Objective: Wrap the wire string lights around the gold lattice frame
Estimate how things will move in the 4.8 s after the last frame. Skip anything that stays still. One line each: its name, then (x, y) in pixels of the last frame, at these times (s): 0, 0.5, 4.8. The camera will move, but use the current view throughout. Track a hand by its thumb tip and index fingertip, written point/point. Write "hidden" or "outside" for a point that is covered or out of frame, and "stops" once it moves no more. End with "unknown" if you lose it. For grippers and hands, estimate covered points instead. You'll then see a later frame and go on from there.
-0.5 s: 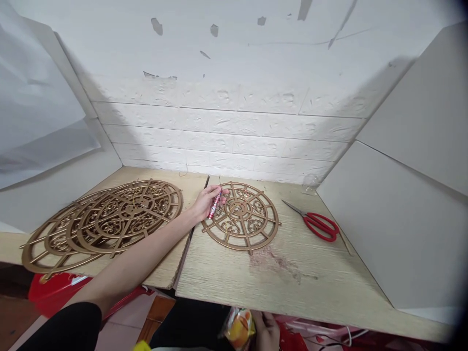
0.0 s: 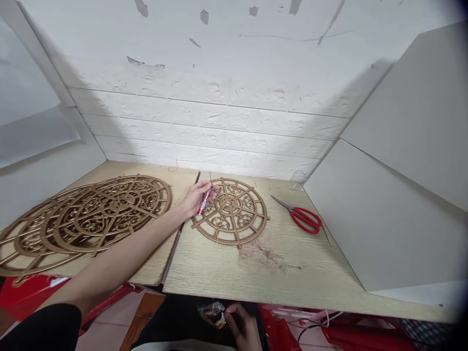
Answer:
right hand: (224, 310)/(223, 317) (228, 300)/(224, 300) (243, 166)/(241, 163)

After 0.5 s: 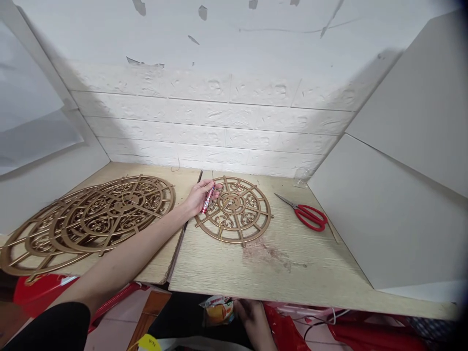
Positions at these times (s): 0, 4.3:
right hand: (234, 297)/(229, 298) (245, 164)/(244, 161)

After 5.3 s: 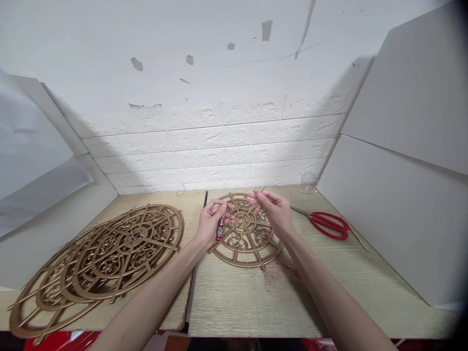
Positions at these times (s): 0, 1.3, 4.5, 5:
left hand: (229, 205)/(226, 206) (216, 202)/(214, 203) stops
right hand: (256, 194)/(253, 193) (261, 345)/(251, 333) unknown

